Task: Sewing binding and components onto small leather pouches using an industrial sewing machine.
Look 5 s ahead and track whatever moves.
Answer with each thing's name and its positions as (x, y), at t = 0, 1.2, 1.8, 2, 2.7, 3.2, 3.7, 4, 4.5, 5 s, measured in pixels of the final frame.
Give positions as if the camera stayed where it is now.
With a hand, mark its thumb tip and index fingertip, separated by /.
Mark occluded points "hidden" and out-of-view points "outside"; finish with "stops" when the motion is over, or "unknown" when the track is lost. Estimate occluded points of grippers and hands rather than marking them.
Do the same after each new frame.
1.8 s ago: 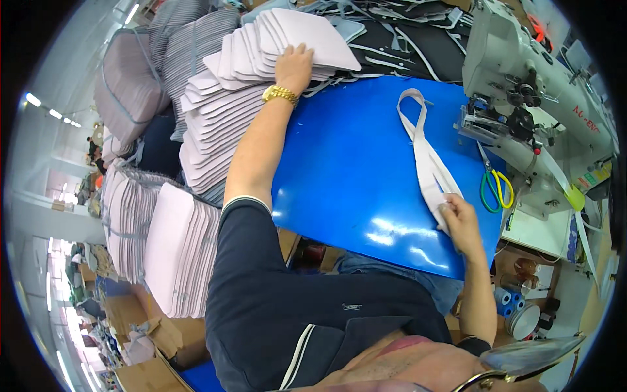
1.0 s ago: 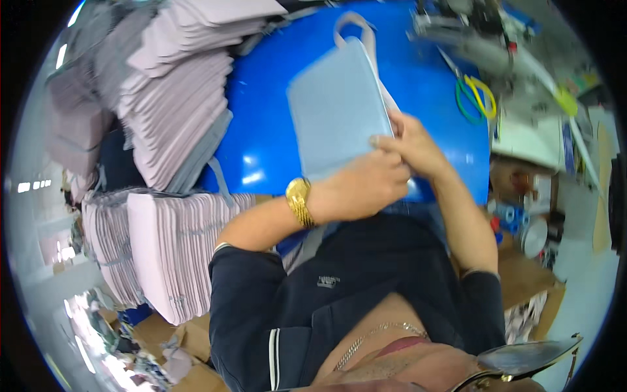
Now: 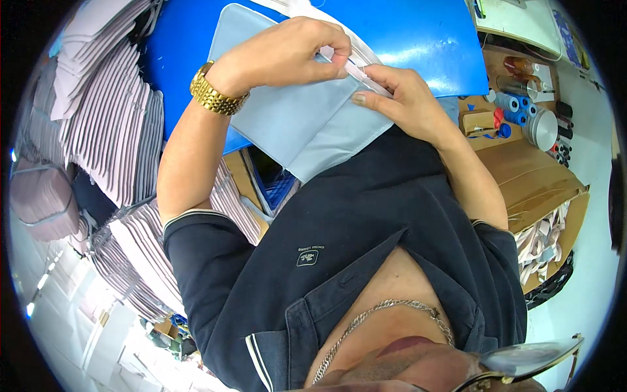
pink zipper gusset loop: (355, 47) (317, 35) outside outside outside outside outside outside outside hidden
pink pouch panel with blue lining: (304, 103) (285, 106) (289, 32) outside outside outside outside outside outside outside
left hand: (341, 67)/(335, 59) (292, 52)/(282, 50) outside outside unknown
right hand: (357, 100)/(357, 87) (352, 86)/(366, 90) (376, 9)/(392, 24) outside outside outside outside outside outside outside

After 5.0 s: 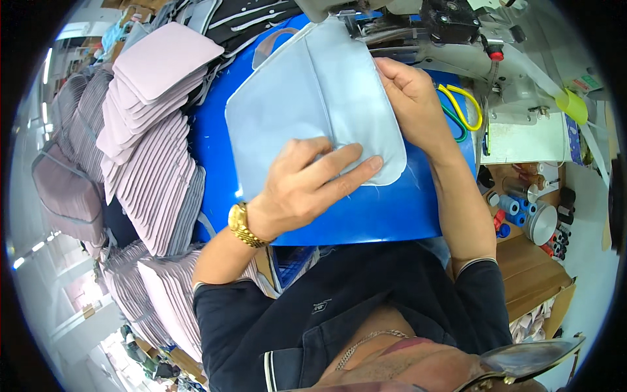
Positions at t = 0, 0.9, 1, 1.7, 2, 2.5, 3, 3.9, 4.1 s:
pink zipper gusset loop: (272, 41) (365, 95) (365, 97) (379, 102) (374, 70) (378, 73) (358, 112) (397, 148) (391, 133)
pink pouch panel with blue lining: (313, 113) (254, 73) (245, 74) (333, 130) (330, 140) (306, 101) (286, 47) (338, 159) (327, 111)
left hand: (332, 178)/(371, 163) (306, 70)/(355, 51) (312, 70)/(355, 45) (375, 225)/(387, 188) (363, 253)/(391, 241) (343, 189)/(387, 172) (309, 100)/(363, 88) (349, 70)/(352, 49) (371, 138)/(368, 95)
right hand: (372, 72)/(356, 68) (366, 72)/(350, 69) (367, 72)/(350, 70) (365, 73)/(345, 68) (365, 73)/(344, 63) (366, 69)/(347, 64) (368, 68)/(348, 65) (368, 73)/(370, 75) (380, 98)/(370, 101)

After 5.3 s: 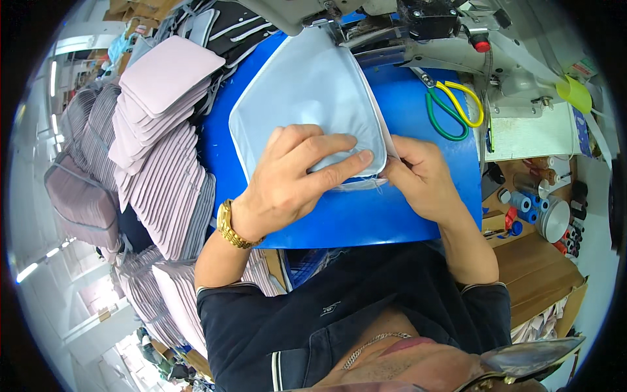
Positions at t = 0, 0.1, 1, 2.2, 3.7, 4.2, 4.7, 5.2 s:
pink zipper gusset loop: (387, 147) (384, 140) (339, 106) (401, 170) hidden hidden hidden hidden
pink pouch panel with blue lining: (304, 108) (304, 96) (263, 105) (320, 132) (296, 81) (327, 76) (314, 70) (302, 88)
left hand: (328, 171)/(364, 156) (325, 157)/(362, 140) (310, 72)/(339, 53) (259, 127)/(263, 118) (245, 88)/(252, 85) (307, 101)/(279, 77) (353, 111)/(353, 68) (329, 127)/(340, 98)
right hand: (385, 161)/(368, 156) (383, 150)/(366, 146) (354, 69)/(367, 85) (370, 116)/(378, 136) (409, 87)/(407, 93) unknown

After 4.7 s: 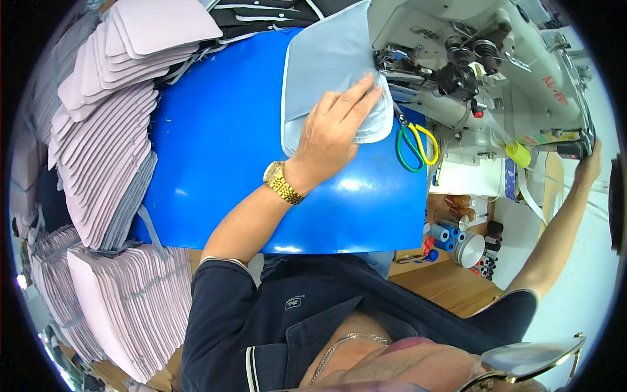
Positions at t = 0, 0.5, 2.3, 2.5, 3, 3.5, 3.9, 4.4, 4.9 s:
pink zipper gusset loop: hidden hidden (290, 210) (294, 209) (293, 240) (322, 215) (306, 230) (325, 252) (338, 245)
pink pouch panel with blue lining: (331, 78) (313, 89) (302, 165) (303, 164) (308, 195) (295, 199) (292, 221) (321, 226) (335, 217)
pink pouch panel with grey-blue lining and white stripe: (95, 314) (95, 314) (100, 324) (82, 317) (207, 127) (303, 159) (305, 197) (328, 273) (326, 268)
left hand: (351, 126)/(378, 92) (326, 133)/(353, 111) (115, 322)/(102, 321) (91, 335)/(86, 331) (199, 187)/(209, 181) (306, 220)/(303, 210) (276, 228)/(275, 224) (282, 248)/(274, 252) (296, 242)/(286, 238)
right hand: (595, 142)/(589, 136) (589, 141)/(586, 132) (328, 213)/(319, 194) (330, 210)/(323, 195) (327, 223)/(327, 205) (333, 193)/(330, 187) (338, 222)/(339, 218) (378, 243)/(370, 243) (379, 251)/(395, 240)

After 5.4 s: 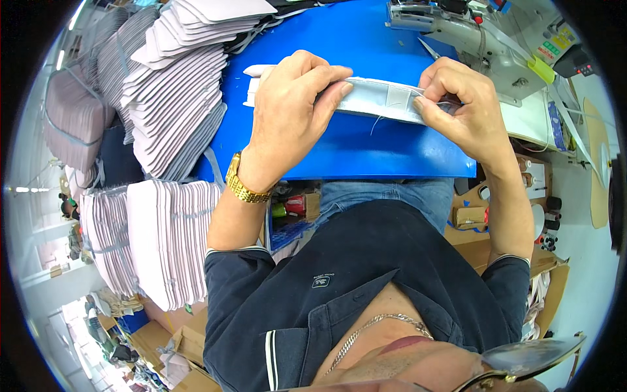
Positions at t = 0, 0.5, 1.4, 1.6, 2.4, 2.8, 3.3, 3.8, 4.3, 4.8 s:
pink zipper gusset loop: (380, 98) (380, 96) (366, 78) (373, 52) (395, 28) (394, 27) (394, 37) (378, 33) (389, 19) (386, 20)
pink pouch panel with blue lining: (362, 80) (383, 81) (367, 63) (443, 113) (440, 81) (427, 86) (403, 51) (395, 27) (397, 20) (396, 30)
pink pouch panel with grey-blue lining and white stripe: (367, 113) (375, 125) (367, 117) (366, 91) (376, 56) (372, 52) (355, 32) (355, 5) (359, 2) (350, 3)
left hand: (346, 87)/(343, 77) (321, 89)/(323, 78) (346, 58)/(345, 52) (350, 27)/(347, 23) (377, 2)/outside outside outside (371, 27)/(367, 23) (375, 34)/(389, 13) (376, 39)/(395, 28)
right hand: (422, 101)/(438, 103) (443, 107)/(451, 107) (378, 84)/(386, 81) (383, 57)/(388, 61) (404, 30)/(398, 24) (401, 26)/(397, 21) (400, 21)/(395, 21) (389, 34)/(395, 36) (382, 32)/(392, 43) (370, 40)/(362, 54)

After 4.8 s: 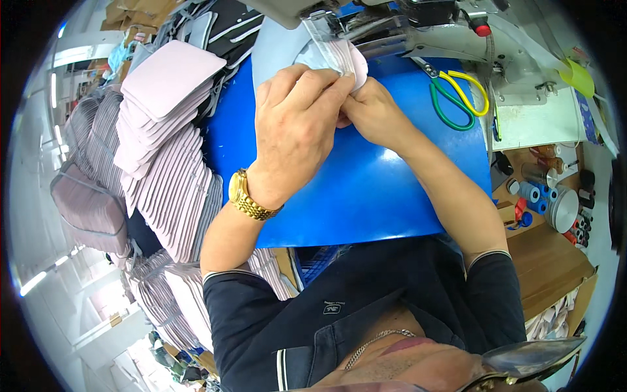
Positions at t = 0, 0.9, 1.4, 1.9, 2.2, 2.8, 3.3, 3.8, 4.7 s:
pink zipper gusset loop: (338, 57) (355, 161) (353, 96) (344, 63) (344, 74) (336, 70) (350, 55) (321, 191) (381, 126)
pink pouch panel with blue lining: (358, 67) (366, 160) (369, 106) (356, 64) (358, 77) (349, 64) (358, 58) (319, 200) (408, 150)
pink pouch panel with grey-blue lining and white stripe: (279, 54) (291, 120) (303, 108) (283, 78) (270, 77) (281, 48) (282, 56) (267, 108) (343, 128)
left hand: (330, 105)/(349, 79) (350, 53)/(343, 45) (389, 172)/(373, 135) (369, 99)/(356, 82) (352, 57)/(345, 48) (315, 89)/(332, 60) (339, 87)/(352, 63) (345, 55)/(345, 45) (409, 214)/(412, 177)
right hand: (329, 91)/(327, 110) (345, 67)/(353, 96) (370, 168)/(379, 177) (357, 103)/(364, 128) (346, 66)/(360, 92) (337, 80)/(353, 102) (334, 83)/(331, 103) (341, 69)/(343, 95) (363, 73)/(350, 57)

